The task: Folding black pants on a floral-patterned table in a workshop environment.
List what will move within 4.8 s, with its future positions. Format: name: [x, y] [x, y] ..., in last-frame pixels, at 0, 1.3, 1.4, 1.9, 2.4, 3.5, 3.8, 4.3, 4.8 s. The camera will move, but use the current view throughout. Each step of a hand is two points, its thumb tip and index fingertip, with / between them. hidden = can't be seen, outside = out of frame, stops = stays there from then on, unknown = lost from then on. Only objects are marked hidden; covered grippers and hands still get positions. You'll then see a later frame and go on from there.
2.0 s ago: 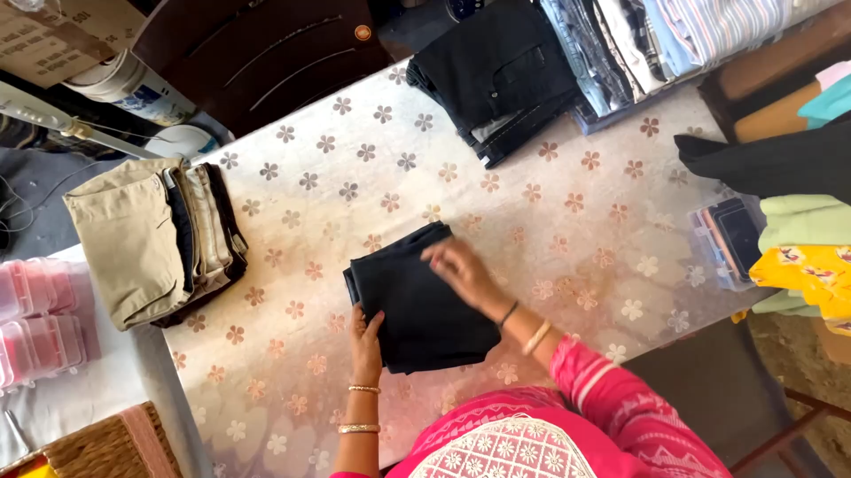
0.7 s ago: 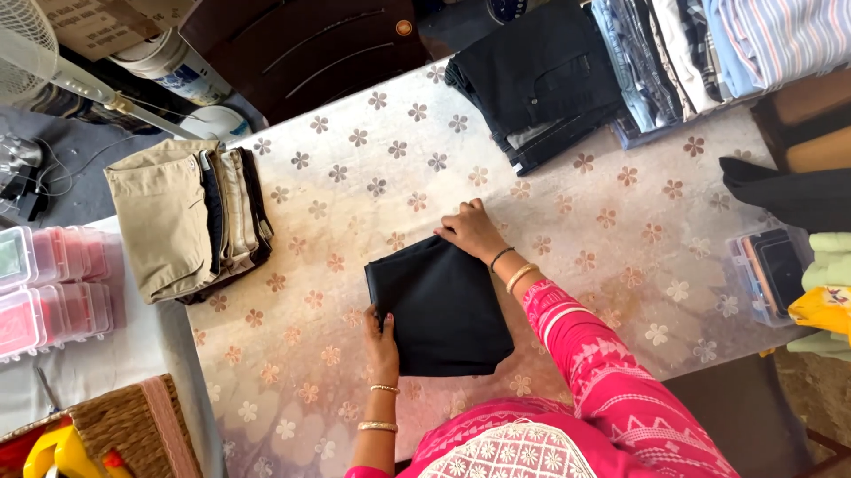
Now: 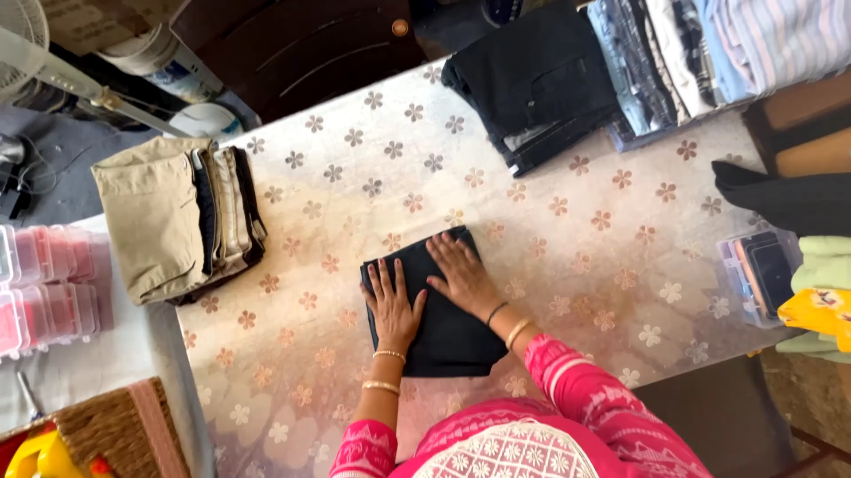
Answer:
dark navy-black trousers: [433, 305] [438, 301] [435, 301] [405, 350] [436, 290] [427, 312] [427, 313] [435, 313] [442, 308]
left hand: [425, 288]/[396, 258] [408, 340]/[405, 322] [423, 346]/[427, 330] [359, 334]/[418, 327] [363, 321]/[401, 305] [406, 356]/[380, 339] [407, 353]/[386, 343] [419, 355]/[411, 339] [414, 343]/[398, 324]
right hand: [427, 279]/[429, 241] [482, 283]/[495, 254] [469, 267]/[487, 238] [461, 362]/[441, 343] [521, 323]/[495, 327] [444, 362]/[444, 327] [411, 394]/[400, 341] [435, 327]/[443, 313] [468, 308]/[472, 289]

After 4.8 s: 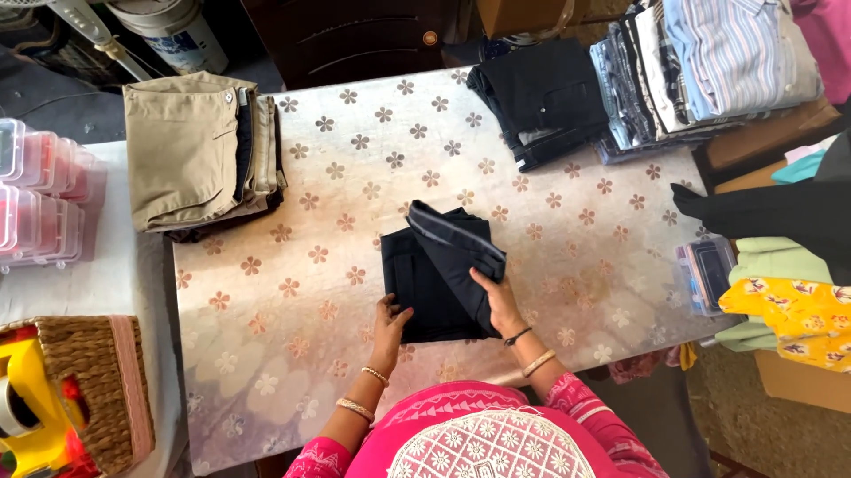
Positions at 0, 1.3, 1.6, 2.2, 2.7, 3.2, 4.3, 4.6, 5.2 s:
dark navy-black trousers: [443, 276] [505, 269] [507, 267] [513, 264] [514, 263] [510, 265] [520, 266] [548, 264] [561, 251]
left hand: [410, 310]/[393, 294] [415, 315]/[395, 290] [414, 306]/[383, 288] [465, 302]/[441, 267] [467, 300]/[443, 267] [464, 303]/[440, 269] [447, 294]/[426, 263] [497, 287]/[475, 247] [606, 301]/[597, 253]
right hand: [472, 272]/[474, 259] [591, 284]/[600, 272] [597, 274]/[628, 259] [491, 284]/[500, 242] [488, 261]/[494, 228] [495, 246]/[504, 212] [501, 253]/[490, 233] [501, 235]/[492, 216] [609, 263]/[583, 249]

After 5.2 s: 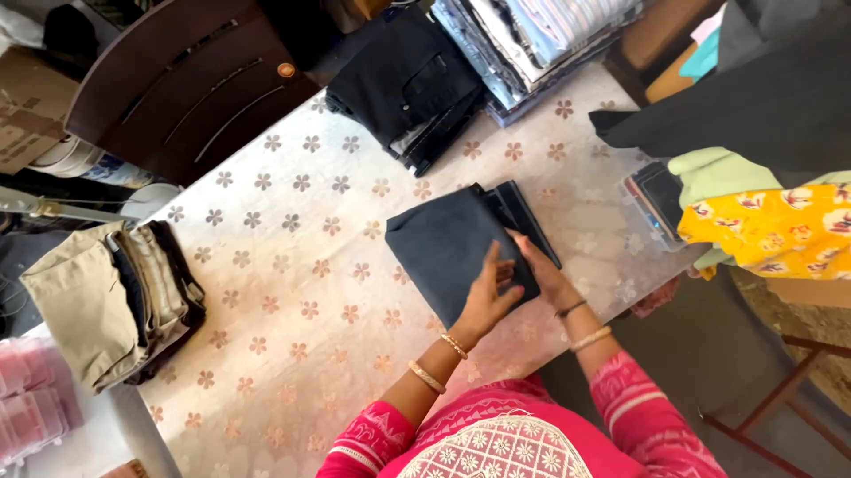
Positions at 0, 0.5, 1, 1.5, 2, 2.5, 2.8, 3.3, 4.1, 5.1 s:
dark navy-black trousers: [465, 250] [471, 253] [472, 248] [478, 248] [478, 248] [480, 251] [476, 243] [448, 272] [442, 266] [428, 194]
left hand: [520, 289]/[495, 242] [488, 331]/[476, 290] [474, 327]/[483, 302] [486, 348]/[483, 307] [482, 346]/[481, 308] [447, 284]/[444, 280] [427, 271]/[431, 270] [391, 292]/[386, 283] [415, 294]/[420, 294] [415, 244]/[394, 227]
right hand: [521, 240]/[499, 229] [515, 242]/[516, 226] [518, 235]/[516, 213] [494, 254]/[487, 232] [529, 225]/[547, 191] [486, 317]/[469, 293] [498, 284]/[476, 270] [477, 232]/[477, 219] [480, 279]/[497, 226] [477, 196]/[468, 164]

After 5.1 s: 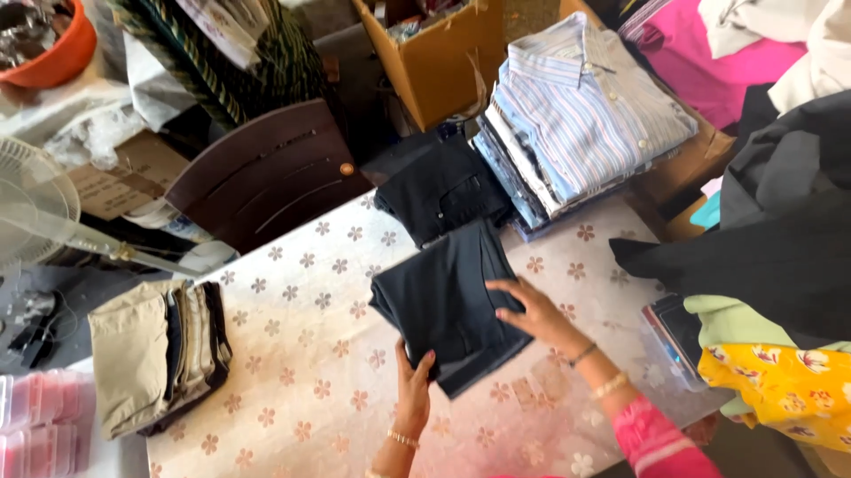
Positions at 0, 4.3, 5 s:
dark navy-black trousers: [449, 305] [425, 185] [425, 185]
black pants: [758, 272] [570, 368] outside
left hand: [432, 352]/[414, 331] outside outside
right hand: [495, 315]/[489, 284] [555, 433]/[560, 407] [443, 474]/[419, 459]

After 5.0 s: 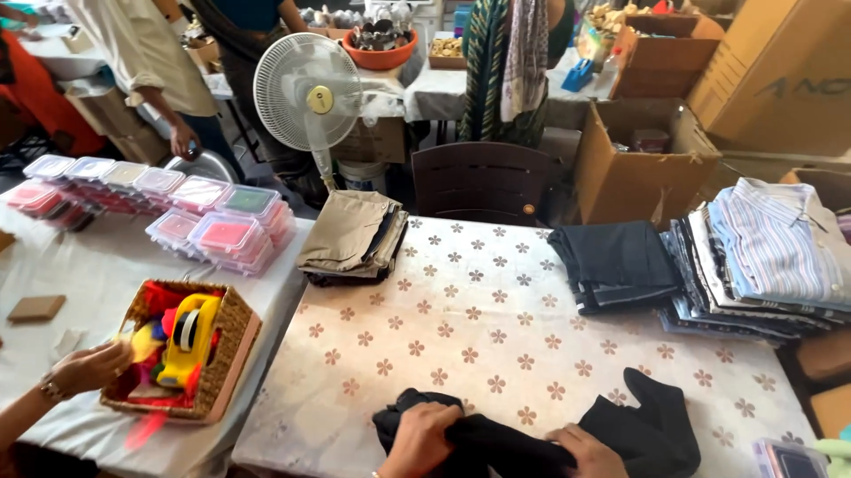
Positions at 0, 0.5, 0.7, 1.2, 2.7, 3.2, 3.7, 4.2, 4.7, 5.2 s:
black pants: [532, 445] [511, 457] [503, 449] [485, 314] [448, 396] [461, 397] [473, 403] [467, 399] [480, 402] [490, 392]
left hand: [455, 440]/[460, 423] [369, 449]/[376, 417] [351, 435]/[355, 421] [356, 302]/[363, 291] [330, 388]/[310, 373] [356, 356]/[323, 351] [357, 360]/[328, 359] [335, 360]/[300, 355] [344, 398]/[319, 375] [392, 403]/[383, 375]
right hand: [561, 461]/[547, 435] [582, 477]/[576, 456] [582, 466]/[576, 438] [606, 349]/[608, 330] [635, 425]/[649, 418] [668, 373]/[681, 371] [689, 451]/[731, 460] [686, 444]/[727, 448] [662, 427]/[693, 428] [655, 390]/[673, 400]

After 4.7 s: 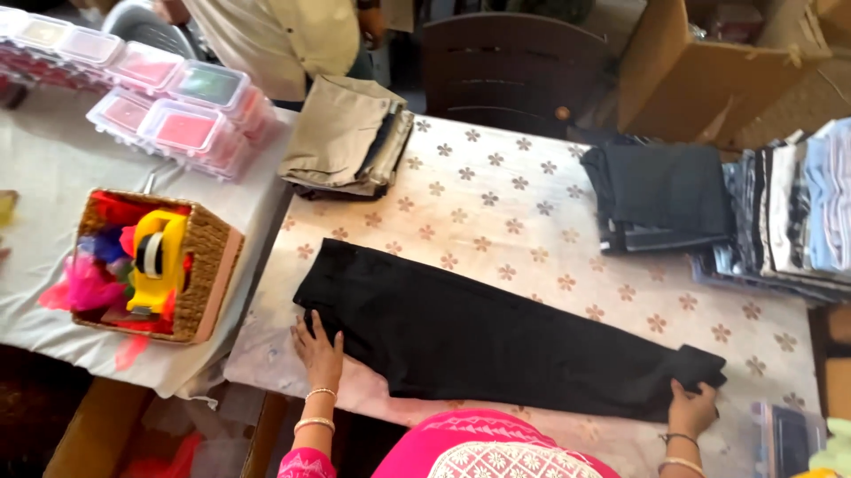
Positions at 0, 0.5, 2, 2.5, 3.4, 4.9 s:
black pants: [485, 343] [498, 337] [520, 344] [503, 334] [496, 327] [488, 286]
left hand: [342, 333]/[314, 309] [392, 342]/[384, 313] [435, 312]/[442, 293] [391, 282]/[404, 251] [334, 241]/[322, 240] [331, 282]/[300, 269]
right hand: [668, 378]/[700, 382] [676, 351]/[693, 363] [707, 369]/[745, 361] [688, 373]/[733, 380] [679, 366]/[697, 346] [707, 338]/[710, 321]

